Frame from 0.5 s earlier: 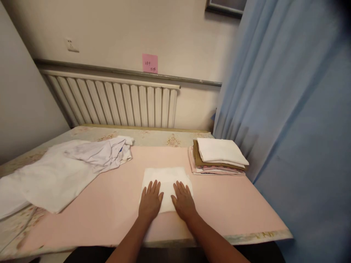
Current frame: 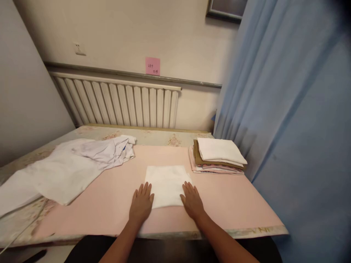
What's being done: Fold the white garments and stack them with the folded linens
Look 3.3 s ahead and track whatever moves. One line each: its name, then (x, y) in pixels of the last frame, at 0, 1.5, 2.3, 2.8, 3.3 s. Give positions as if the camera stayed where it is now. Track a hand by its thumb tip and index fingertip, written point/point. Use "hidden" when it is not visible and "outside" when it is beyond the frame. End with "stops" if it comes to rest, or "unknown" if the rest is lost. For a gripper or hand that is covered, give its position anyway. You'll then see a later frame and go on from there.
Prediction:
folded cream-white garment: (167, 186) (167, 186) (168, 185) (172, 196) (168, 188)
left hand: (152, 194)/(151, 185) (154, 200)/(153, 188) (143, 201)/(148, 196) (143, 191)/(147, 191) (148, 170)/(148, 176)
right hand: (183, 195)/(183, 185) (178, 205)/(177, 190) (189, 200)/(183, 195) (197, 191)/(194, 189) (183, 169)/(185, 173)

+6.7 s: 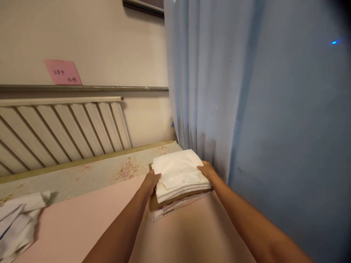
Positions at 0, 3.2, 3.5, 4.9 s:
white collared shirt with blue label: (14, 228) outside outside outside
left hand: (164, 173)/(162, 170) outside outside unknown
right hand: (199, 166)/(197, 162) outside outside outside

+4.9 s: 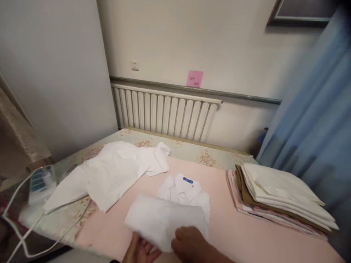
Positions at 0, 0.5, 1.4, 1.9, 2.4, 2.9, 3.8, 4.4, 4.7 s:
white collared shirt with blue label: (173, 212) (181, 203) (192, 191) (193, 180) (193, 208) (199, 217) (203, 217) stops

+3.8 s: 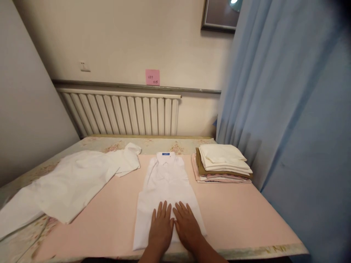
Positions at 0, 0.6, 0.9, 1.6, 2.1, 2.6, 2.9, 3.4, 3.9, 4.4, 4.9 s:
left hand: (169, 218)/(171, 205) (159, 212)/(158, 199) (154, 210)/(152, 198) (154, 210)/(151, 198) unknown
right hand: (177, 219)/(171, 209) (182, 218)/(179, 205) (188, 216)/(186, 204) stops

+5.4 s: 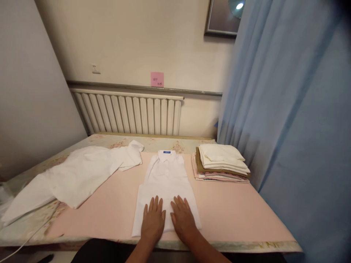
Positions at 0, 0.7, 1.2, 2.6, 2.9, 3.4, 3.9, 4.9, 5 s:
left hand: (162, 211)/(161, 199) (157, 211)/(156, 199) (155, 212)/(156, 200) (155, 211)/(156, 200) (164, 201)/(164, 190) (169, 195)/(169, 186) (161, 195)/(162, 186) (150, 191)/(150, 184) (147, 189)/(146, 182)
right hand: (174, 212)/(171, 203) (174, 213)/(173, 204) (161, 234)/(159, 216) (176, 196)/(177, 187) stops

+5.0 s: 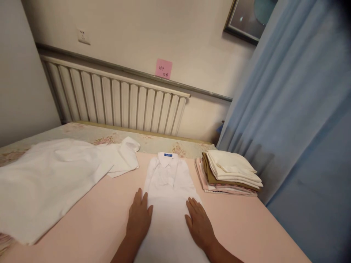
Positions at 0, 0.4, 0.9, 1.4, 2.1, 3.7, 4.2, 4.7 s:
left hand: (149, 205)/(146, 194) (141, 199)/(139, 193) (141, 199)/(140, 195) (140, 201)/(138, 198) (141, 200)/(142, 194) (149, 200)/(150, 199) (146, 199)/(151, 197) unknown

